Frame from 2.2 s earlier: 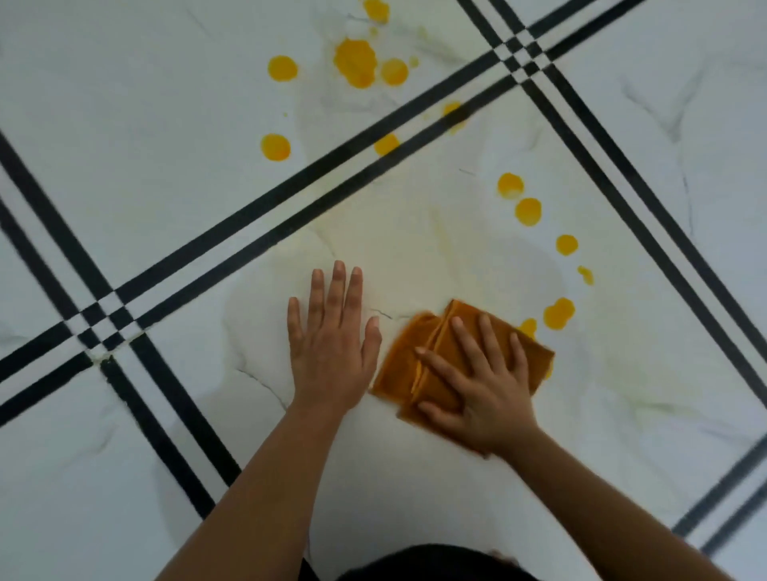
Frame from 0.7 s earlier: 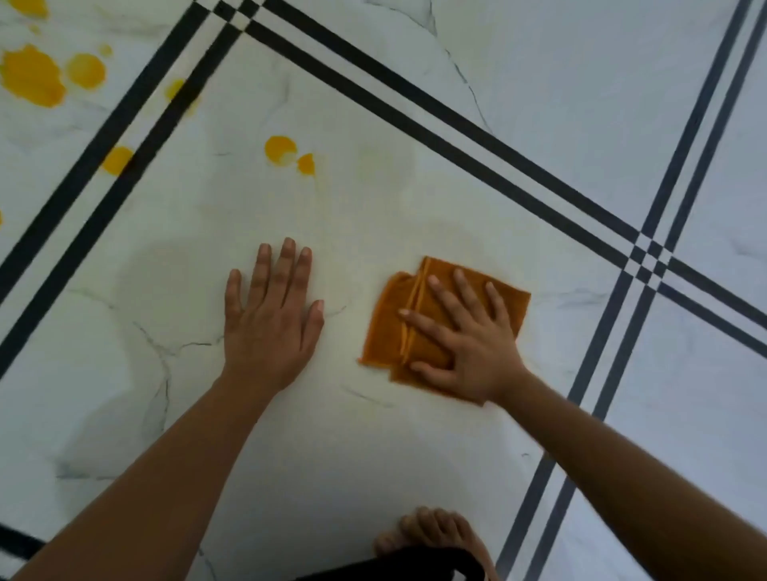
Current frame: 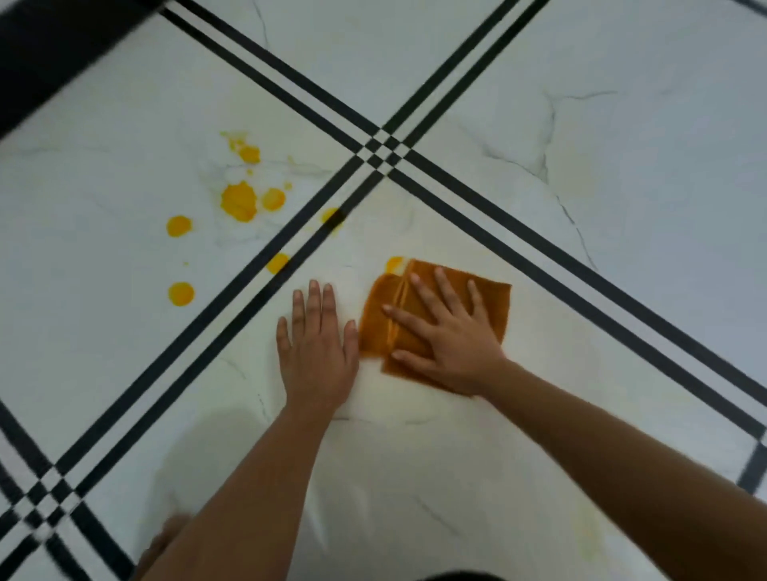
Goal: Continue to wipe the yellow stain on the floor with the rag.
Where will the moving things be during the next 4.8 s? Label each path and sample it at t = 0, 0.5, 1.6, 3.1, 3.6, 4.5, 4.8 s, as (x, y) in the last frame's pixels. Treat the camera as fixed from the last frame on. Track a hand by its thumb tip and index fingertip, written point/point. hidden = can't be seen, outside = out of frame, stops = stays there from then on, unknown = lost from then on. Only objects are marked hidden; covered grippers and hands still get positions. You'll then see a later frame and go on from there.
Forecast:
orange rag: (437, 323) (364, 272) (253, 175) (239, 286) (293, 228) (320, 357) (357, 375)
left hand: (350, 322)/(325, 288) (278, 276)/(254, 247) (289, 183)/(282, 130) (278, 299)/(281, 240) (333, 241)/(327, 185) (365, 361)/(341, 305) (411, 385)/(388, 336)
right hand: (396, 348)/(389, 297) (350, 245)/(359, 207) (329, 165)/(348, 138) (316, 226)/(334, 194) (379, 232)/(395, 200) (409, 334)/(413, 291) (457, 329)/(459, 288)

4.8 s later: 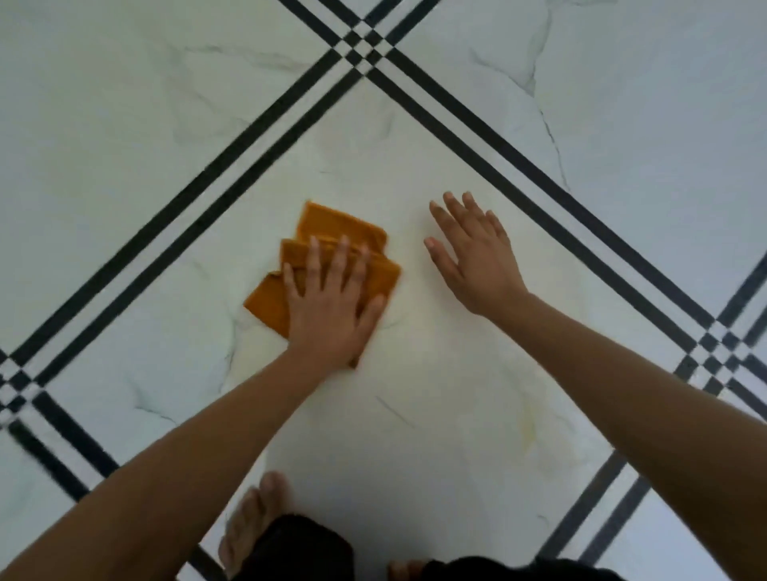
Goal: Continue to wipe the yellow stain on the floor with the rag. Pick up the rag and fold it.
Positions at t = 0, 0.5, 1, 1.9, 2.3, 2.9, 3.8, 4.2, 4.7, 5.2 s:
orange rag: (326, 280) (394, 282) (457, 319) (470, 355) (395, 305) (399, 356) hidden hidden hidden hidden
left hand: (379, 291)/(359, 245) (439, 321)/(443, 270) (503, 349)/(506, 297) (488, 407)/(521, 370) (436, 344)/(444, 289) (429, 303)/(427, 284) unknown
right hand: (428, 235)/(433, 197) (536, 309)/(546, 273) (604, 408)/(625, 371) (572, 381)/(594, 348) (523, 356)/(538, 316) (474, 322)/(485, 301) unknown

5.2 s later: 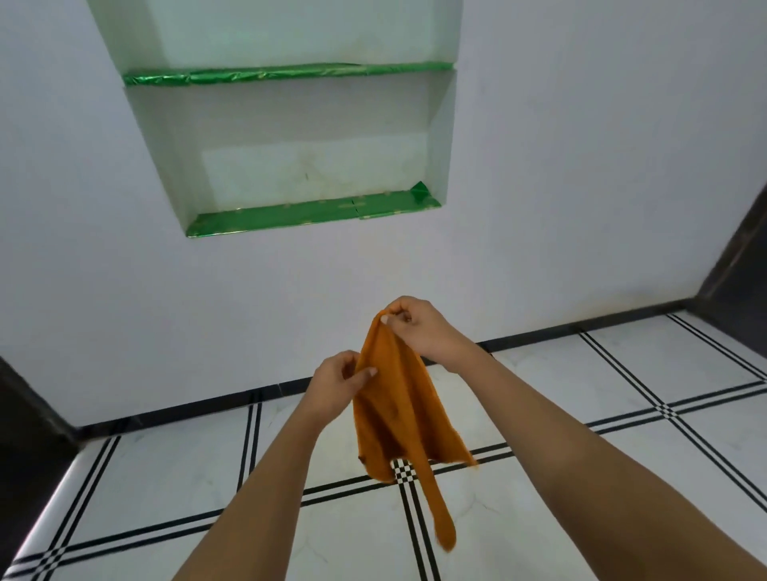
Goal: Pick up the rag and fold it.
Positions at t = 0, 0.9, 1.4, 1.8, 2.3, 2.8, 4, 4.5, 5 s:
orange rag: (404, 407) (378, 385) (384, 400) (356, 446) (371, 410) (351, 404) (353, 402) (338, 353) (347, 384)
left hand: (375, 363)/(372, 362) (345, 408)/(333, 396) (322, 379)/(316, 380) (355, 344)/(347, 349) (370, 364)/(357, 331) (342, 331)/(343, 315) (321, 378)/(290, 341) (298, 324)/(298, 326) (321, 389)/(301, 349)
right hand: (382, 311)/(379, 312) (413, 272)/(410, 275) (413, 289)/(412, 297) (349, 375)/(349, 370) (365, 363)/(368, 339) (363, 395)/(372, 366) (377, 364)/(383, 330) (371, 315)/(376, 315) (363, 368)/(360, 346)

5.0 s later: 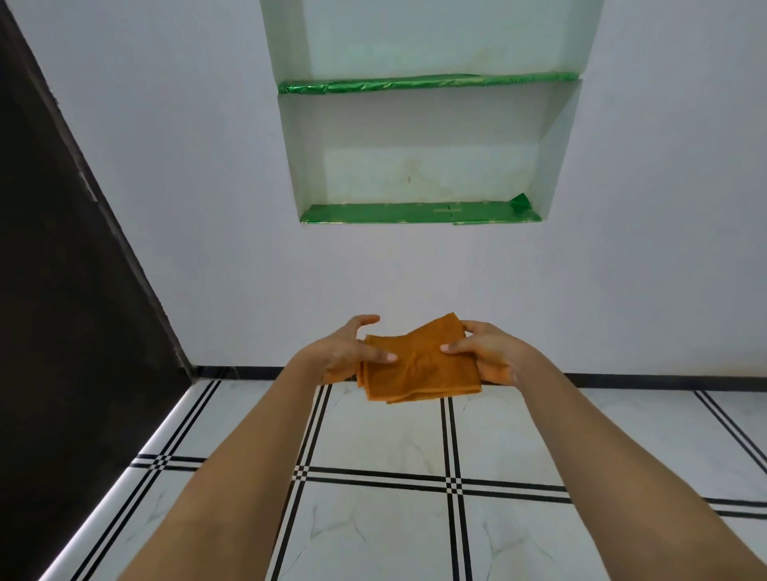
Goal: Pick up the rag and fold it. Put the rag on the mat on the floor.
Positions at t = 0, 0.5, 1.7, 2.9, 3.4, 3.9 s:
orange rag: (419, 364) (409, 355) (590, 464) hidden hidden hidden
left hand: (397, 361)/(384, 325) (400, 326)/(402, 325) (547, 404)/(541, 406) unknown
right hand: (437, 352)/(436, 334) (429, 356)/(444, 347) (594, 435)/(611, 428) unknown

